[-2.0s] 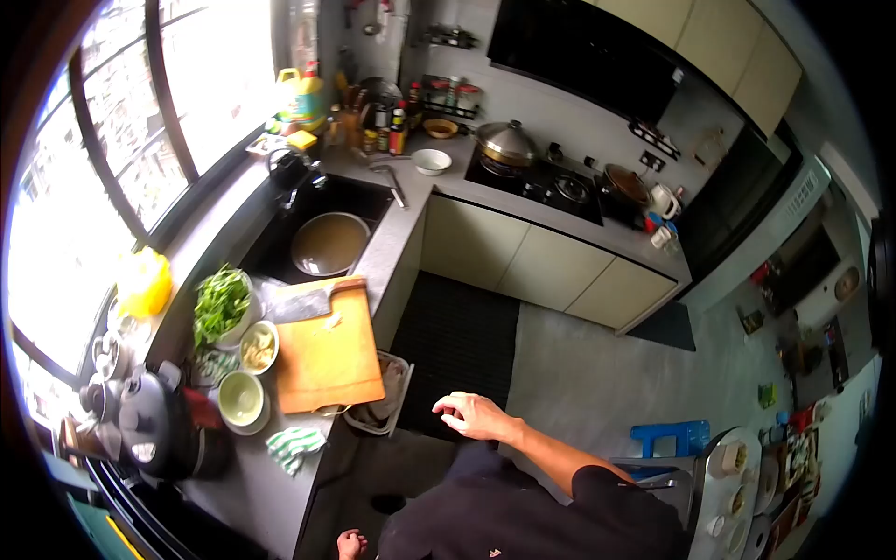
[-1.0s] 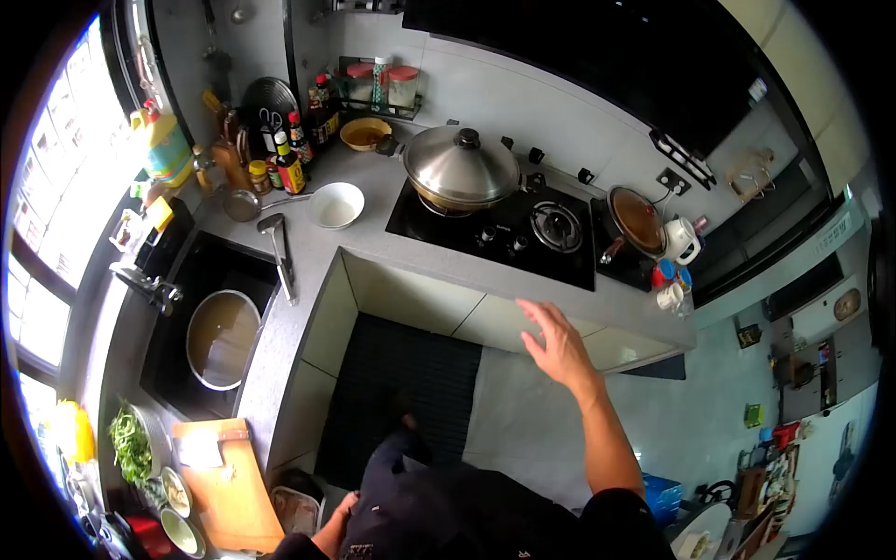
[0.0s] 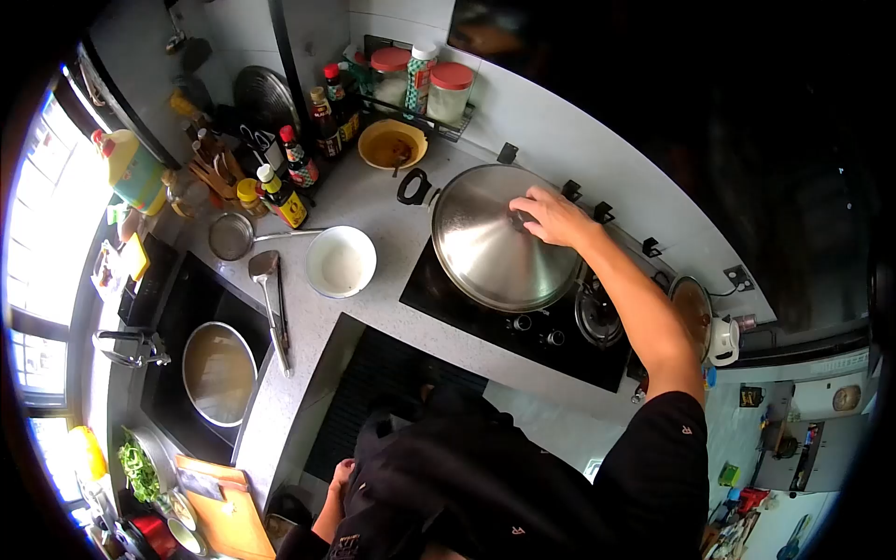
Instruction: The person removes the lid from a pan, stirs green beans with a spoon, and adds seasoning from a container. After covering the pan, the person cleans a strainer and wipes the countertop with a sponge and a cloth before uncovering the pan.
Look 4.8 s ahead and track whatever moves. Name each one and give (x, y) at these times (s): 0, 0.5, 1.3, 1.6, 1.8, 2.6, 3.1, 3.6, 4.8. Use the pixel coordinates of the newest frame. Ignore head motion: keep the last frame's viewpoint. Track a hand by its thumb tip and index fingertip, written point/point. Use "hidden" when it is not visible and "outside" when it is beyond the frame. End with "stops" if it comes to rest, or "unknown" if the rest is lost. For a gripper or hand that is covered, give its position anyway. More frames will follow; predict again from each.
steel wok lid with black knob: (507, 235) (502, 230) (504, 230) (505, 231) (504, 232) (504, 232) (602, 210) (672, 248) (645, 215)
left hand: (355, 460)/(356, 459) (323, 436)/(329, 437) (315, 444)/(317, 443) (317, 439)/(320, 440) (315, 438)/(320, 440) (314, 436)/(318, 436) (322, 436)/(327, 436) (323, 434)/(328, 432) (362, 461)/(364, 457)
right hand: (528, 226)/(515, 206) (510, 200)/(531, 189) (522, 220)/(521, 196) (516, 208)/(533, 194) (509, 207)/(539, 195) (516, 211)/(526, 192) (635, 216)/(630, 216) (674, 275)/(666, 269) (646, 228)/(653, 235)

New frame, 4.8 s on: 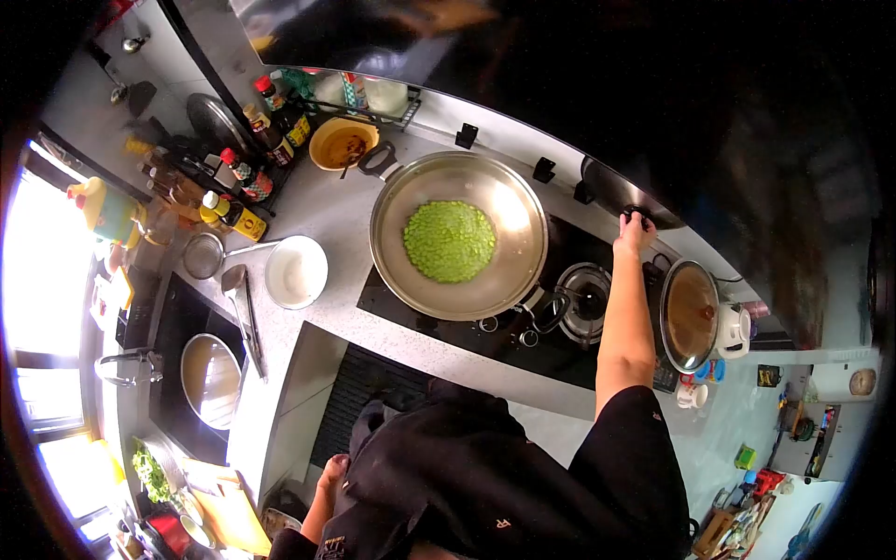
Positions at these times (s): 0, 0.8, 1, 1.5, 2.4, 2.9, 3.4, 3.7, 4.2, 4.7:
long metal spatula: (242, 316) (242, 316) (243, 312) (226, 317) (516, 242) (487, 252) (501, 281) (463, 245) (490, 232) (493, 238)
green beans: (449, 241) (449, 241) (449, 241) (454, 240) (427, 249) (424, 242) (414, 239) (422, 226) (424, 233) (430, 235)
left hand: (346, 460)/(349, 456) (262, 364)/(238, 358) (263, 358)/(250, 354) (240, 361)/(229, 356) (318, 378)/(315, 358) (297, 409)/(303, 402) (304, 407)/(310, 399) stops
right hand: (634, 210)/(644, 217) (546, 298)/(563, 300) (560, 299)/(572, 295) (583, 254)/(588, 260) (534, 278)/(549, 281) (509, 260)/(523, 262) (534, 275)/(548, 276) (494, 256)/(504, 258) (511, 237)/(526, 228) (518, 245)/(532, 242)

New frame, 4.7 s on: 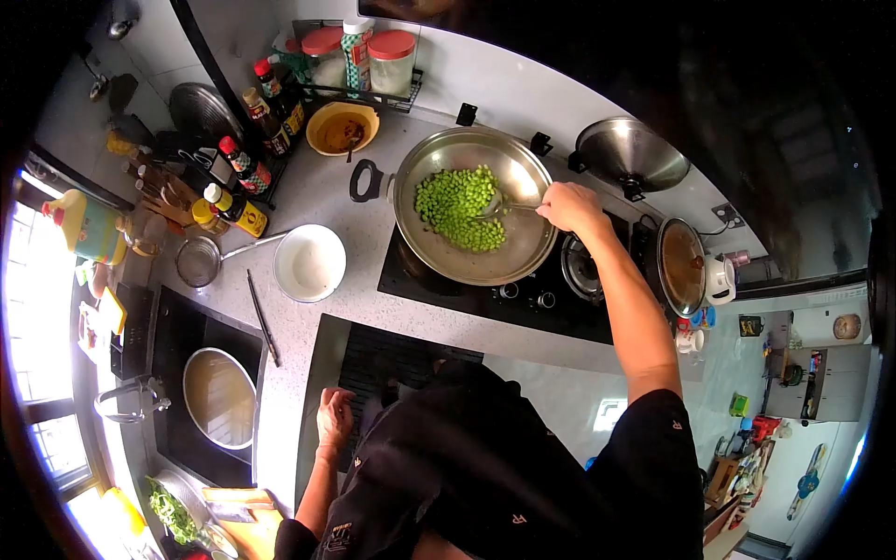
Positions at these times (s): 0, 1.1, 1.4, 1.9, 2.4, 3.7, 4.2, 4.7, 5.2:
long metal spatula: (517, 206) (511, 219) (477, 209) (502, 231) (503, 228) (295, 292) stops
green beans: (459, 207) (466, 226) (464, 224) (466, 227) (463, 218) stops
left hand: (342, 401)/(349, 396) (329, 404)/(336, 399) (328, 407)/(335, 403) (320, 410)/(328, 405) (314, 406)/(323, 403) (291, 323)/(293, 316) (269, 315)/(250, 301) outside outside
right hand: (543, 210)/(553, 207) (541, 241)/(527, 218) (515, 240)/(502, 218) (540, 268)/(530, 243) (533, 270)/(527, 244) (371, 312)/(363, 280) (375, 296)/(359, 274) (395, 289)/(385, 265) (418, 303)/(416, 278)

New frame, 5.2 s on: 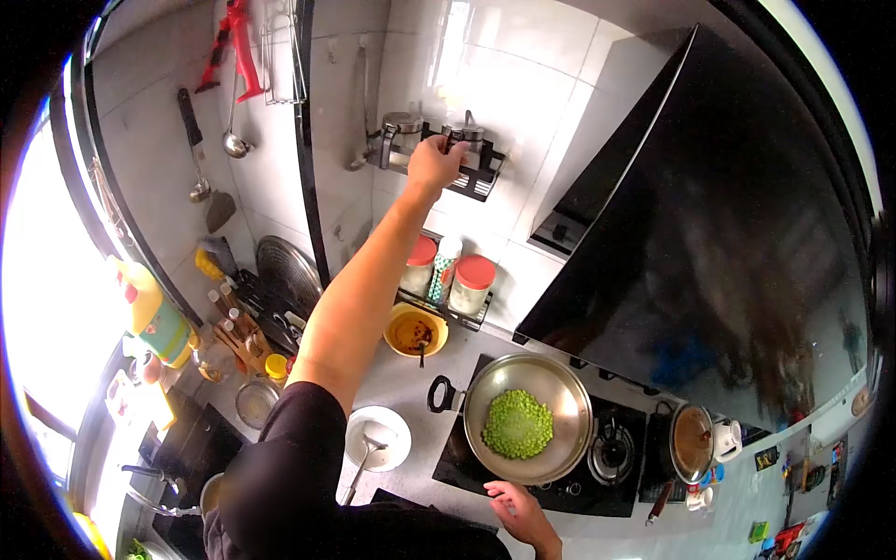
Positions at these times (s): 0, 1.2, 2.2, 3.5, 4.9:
glass seasoning jar with steel lid: (463, 144) (449, 456) (498, 460) (487, 459) (485, 450)
small metal seasoning spoon: (468, 120) (470, 440) (523, 466) (565, 429) (573, 417)
left hand: (465, 143)/(459, 151) (422, 491)/(440, 486) (488, 491)/(487, 490) (474, 489)/(475, 492) (472, 481)/(471, 483)
right hand: (493, 503)/(491, 485) (457, 483)/(457, 424) (525, 463)/(520, 462) (589, 430)/(583, 425) (588, 424)/(588, 417)

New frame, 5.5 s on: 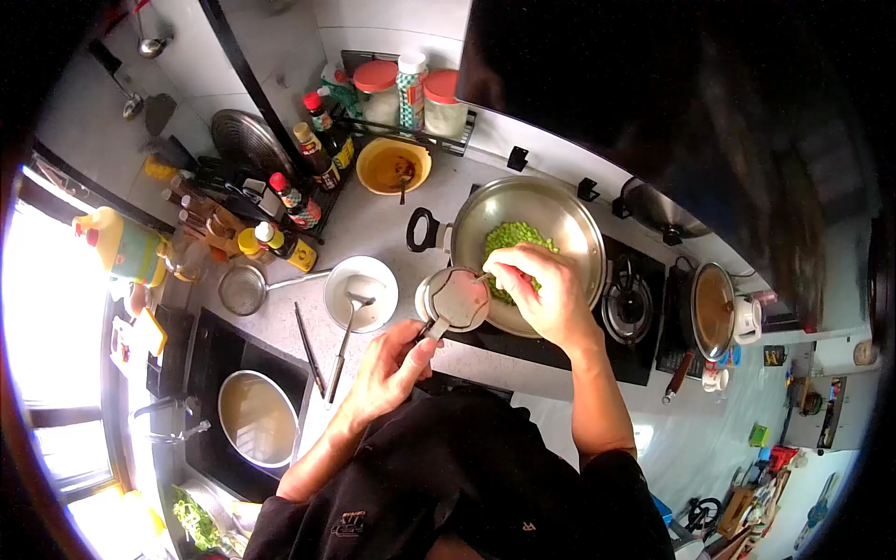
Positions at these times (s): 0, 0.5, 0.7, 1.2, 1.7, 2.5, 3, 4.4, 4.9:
glass seasoning jar with steel lid: (452, 300) (323, 122) outside outside outside stops
glass seasoning jar with labeled steel lid: hidden outside outside outside outside outside (380, 285) (501, 291) (484, 272)
small metal seasoning spoon: (482, 276) outside outside outside outside stops
small metal seasoning spoon: hidden hidden hidden hidden hidden hidden (405, 262) (519, 304) (554, 267)
left hand: (434, 346)/(435, 344) (280, 161)/(299, 194) outside outside outside outside (327, 273)/(340, 280) (479, 320)/(476, 313) (456, 296)/(451, 292)
right hand: (498, 269)/(494, 258) (510, 289)/(504, 253) (481, 325)/(470, 311) (500, 327)/(489, 318) (500, 315)/(488, 307) (516, 330)/(502, 320) (486, 318)/(483, 292) (535, 301)/(528, 304) (586, 274)/(580, 273)

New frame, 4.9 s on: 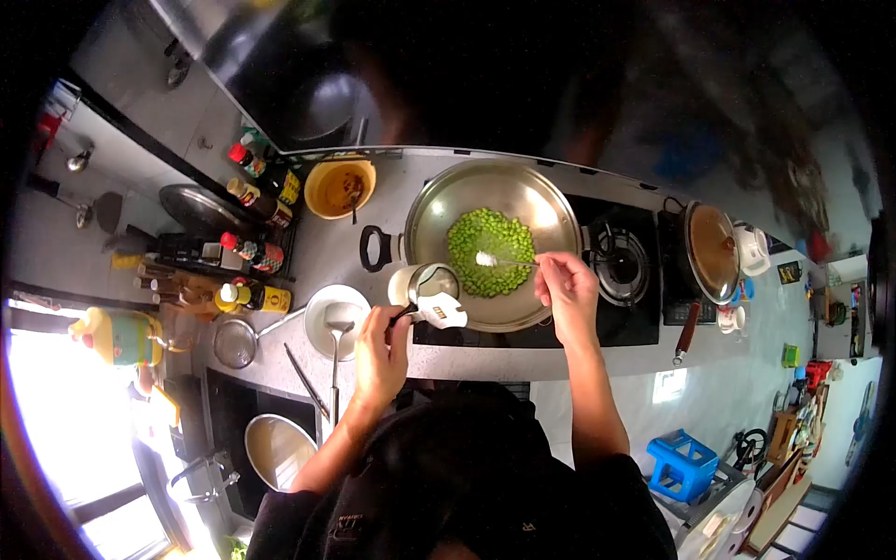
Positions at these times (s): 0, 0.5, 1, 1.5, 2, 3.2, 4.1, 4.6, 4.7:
long metal spatula: (336, 364) (336, 364) (336, 364) (336, 364) (336, 364) (319, 381) (575, 260) (527, 240) (529, 243)
green beans: (490, 252) (490, 252) (490, 252) (490, 252) (490, 252) (490, 252) (490, 252) (470, 258) (468, 260)
glass seasoning jar with labeled steel lid: (426, 288) (418, 296) (366, 323) (92, 99) (200, 8) hidden hidden hidden hidden
small metal seasoning spoon: (507, 260) (514, 244) (370, 303) hidden outside hidden hidden hidden hidden
left hand: (405, 319)/(401, 315) (393, 325)/(392, 320) (341, 363)/(347, 356) (72, 132)/(91, 133) (188, 10)/(191, 22) (331, 431)/(320, 427) (396, 427)/(400, 410) (383, 419)/(388, 410) (386, 417)/(391, 408)
right hand: (544, 260)/(538, 260) (552, 250)/(547, 246) (379, 299)/(371, 286) (393, 367)/(376, 348) (465, 369)/(453, 357) (380, 433)/(371, 434) (591, 280)/(599, 282) (551, 252)/(560, 251) (558, 253)/(567, 250)

